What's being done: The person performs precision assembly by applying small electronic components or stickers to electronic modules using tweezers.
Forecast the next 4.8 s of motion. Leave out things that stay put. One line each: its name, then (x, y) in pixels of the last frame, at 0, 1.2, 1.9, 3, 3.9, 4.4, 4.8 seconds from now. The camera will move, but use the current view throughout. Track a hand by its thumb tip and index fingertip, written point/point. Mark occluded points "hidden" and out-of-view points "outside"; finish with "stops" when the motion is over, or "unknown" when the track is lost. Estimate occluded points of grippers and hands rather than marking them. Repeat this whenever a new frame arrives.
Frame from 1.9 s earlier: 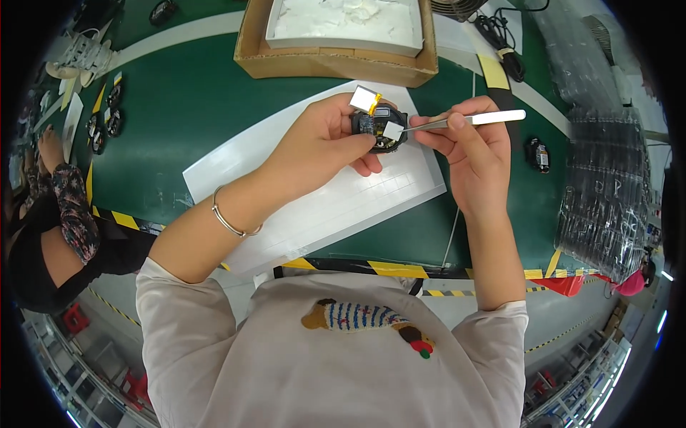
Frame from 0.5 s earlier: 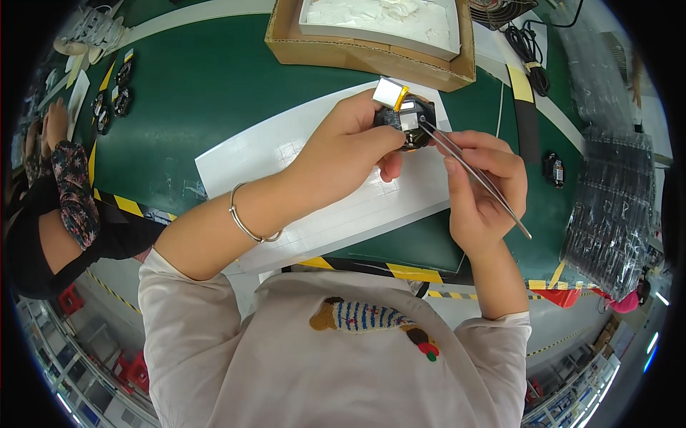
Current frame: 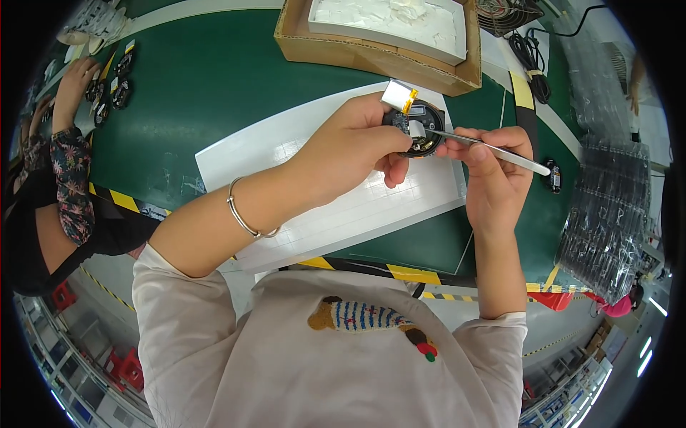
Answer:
metal tweezers: (488, 150) (504, 18) (456, 170) (485, 122) (488, 131) hidden hidden
round black electronic module: (416, 128) (410, 135) (412, 123) (416, 115) (423, 110) (377, 122) (393, 108)
left hand: (406, 139)/(429, 123) (395, 121)/(429, 123) (409, 120)/(426, 117) (408, 119)/(427, 103) (419, 108)/(435, 94) (373, 118)/(386, 113) (385, 101)/(406, 101)
right hand: (474, 148)/(485, 137) (471, 13)/(476, 5) (434, 144)/(441, 134) (429, 122)/(436, 123) (429, 118)/(443, 120) (398, 137)/(409, 140) (407, 118)/(414, 122)

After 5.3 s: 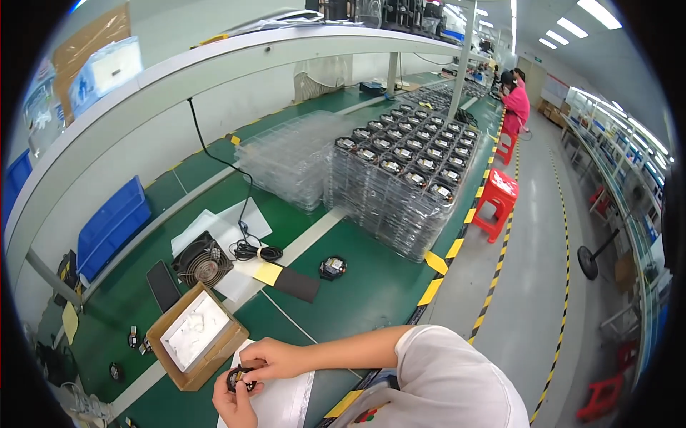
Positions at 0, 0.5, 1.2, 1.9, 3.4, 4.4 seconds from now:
round black electronic module: (240, 380) (248, 391) (255, 387) (243, 357) (271, 371) (274, 373)
left hand: (242, 380)/(236, 364) (256, 392)/(247, 388) (262, 388)/(260, 386) (273, 393)/(258, 374) (272, 369)/(273, 361) (275, 375)/(275, 360)
right hand: (250, 380)/(261, 366) (252, 393)/(263, 381) (261, 388)/(270, 379) (250, 356)/(264, 350) (285, 366)/(280, 359) (288, 363)/(282, 356)

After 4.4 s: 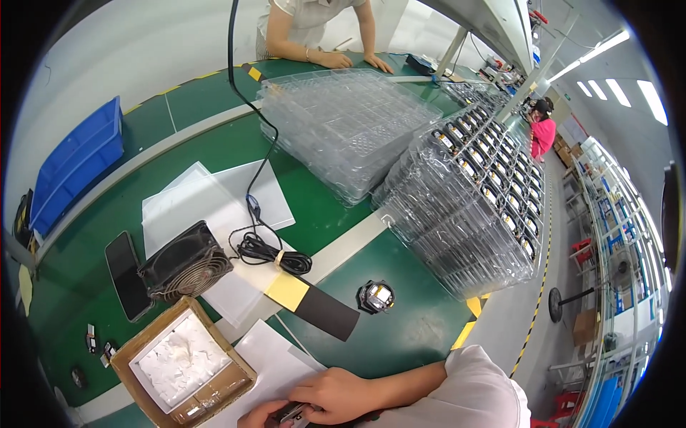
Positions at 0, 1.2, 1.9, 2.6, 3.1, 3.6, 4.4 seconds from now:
metal tweezers: hidden (304, 365) (290, 369) (391, 249) (366, 273) (357, 267) (291, 416)
round black electronic module: (289, 417) (281, 390) (278, 396) (377, 285) (370, 291) (367, 280) (375, 290)
glossy white sticker sheet: (266, 380) (266, 380) (266, 380) (266, 380) (266, 380) (266, 380) (249, 378)
left hand: (289, 418)/(288, 400) (274, 399)/(270, 376) (289, 397)/(273, 387) (296, 408)/(299, 402) (292, 413)/(295, 409) (299, 423)/(302, 416) unknown
right hand: (308, 408)/(299, 398) (292, 385)/(300, 382) (284, 390)/(301, 386) (374, 277)/(392, 244) (374, 303)/(376, 273) (362, 298)/(368, 266) (295, 419)/(273, 404)

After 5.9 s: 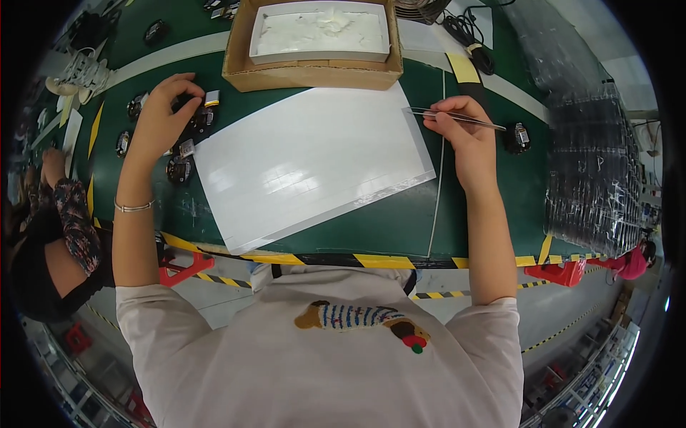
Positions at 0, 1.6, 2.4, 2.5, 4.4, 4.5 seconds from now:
metal tweezers: (459, 118) (441, 146) (447, 140) (448, 140) (397, 182) (397, 182)
round black electronic module: (199, 117) (373, 119) (366, 108) (366, 108) (367, 120) (368, 120)
left hand: (193, 104)/(196, 94) (366, 107)/(383, 112) (358, 104)/(376, 108) (357, 104)/(375, 108) (361, 123)/(381, 106) (361, 124)/(382, 107)
right hand: (439, 113)/(440, 107) (426, 135)/(427, 127) (421, 123)/(433, 126) (420, 123)/(432, 126) (380, 160)/(391, 161) (382, 158)/(392, 161)

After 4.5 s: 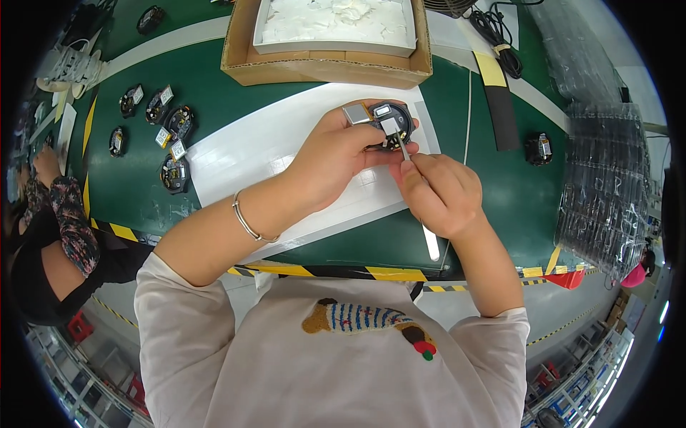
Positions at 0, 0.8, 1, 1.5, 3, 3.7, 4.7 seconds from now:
metal tweezers: (417, 196) (437, 219) (447, 183) (450, 167) (471, 150) hidden (449, 117)
round black electronic module: (388, 125) (385, 130) (386, 130) (388, 133) (396, 130) (366, 132) (395, 123)
left hand: (381, 130)/(404, 110) (389, 127)/(402, 117) (392, 130)/(403, 116) (388, 136)/(404, 121) (384, 144)/(407, 115) (360, 128)/(373, 106) (389, 128)/(408, 110)
right hand: (401, 168)/(413, 173) (409, 184)/(424, 186) (413, 165)/(430, 157) (418, 150)/(427, 149) (443, 129)/(450, 137) (372, 4)/(394, 1) (410, 130)/(419, 126)

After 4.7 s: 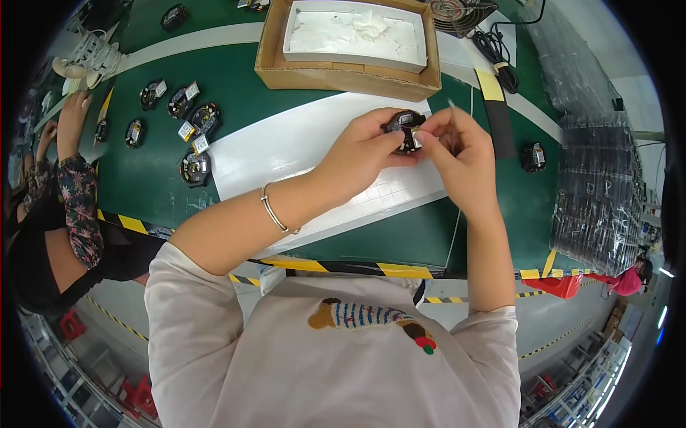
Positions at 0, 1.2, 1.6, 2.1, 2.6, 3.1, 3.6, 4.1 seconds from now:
metal tweezers: (453, 126) (447, 144) (439, 121) (446, 132) (508, 129) (498, 127) (461, 141) (451, 153)
round black electronic module: (405, 132) (401, 131) (400, 138) (408, 144) (491, 153) (498, 153) (504, 153) (504, 153)
round black electronic module: (205, 119) (205, 119) (205, 119) (205, 119) (207, 116) (210, 113) (405, 168) (411, 178)
left hand: (401, 135)/(417, 120) (401, 139)/(413, 121) (400, 152)/(401, 134) (415, 160)/(404, 143) (260, 79)/(234, 88) (213, 118)/(200, 110) (397, 165)/(401, 155) (400, 174)/(403, 161)
right hand: (419, 137)/(427, 134) (409, 136)/(425, 140) (408, 138)/(418, 140) (415, 143)/(427, 154) (497, 148)/(511, 152) (504, 109)/(483, 114) (441, 130)/(452, 129) (432, 137)/(447, 141)

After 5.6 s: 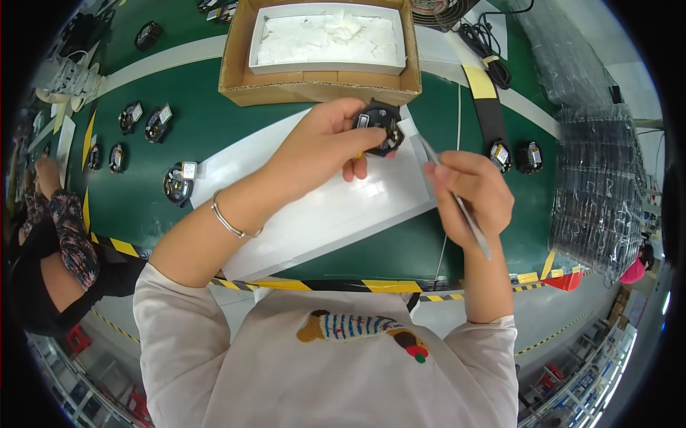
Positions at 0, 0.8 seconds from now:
metal tweezers: (454, 196) (416, 198)
small white square sticker: (407, 127) (372, 136)
left hand: (380, 137)/(386, 129) (365, 152)/(389, 133)
right hand: (430, 169)/(444, 175) (398, 180)/(397, 176)

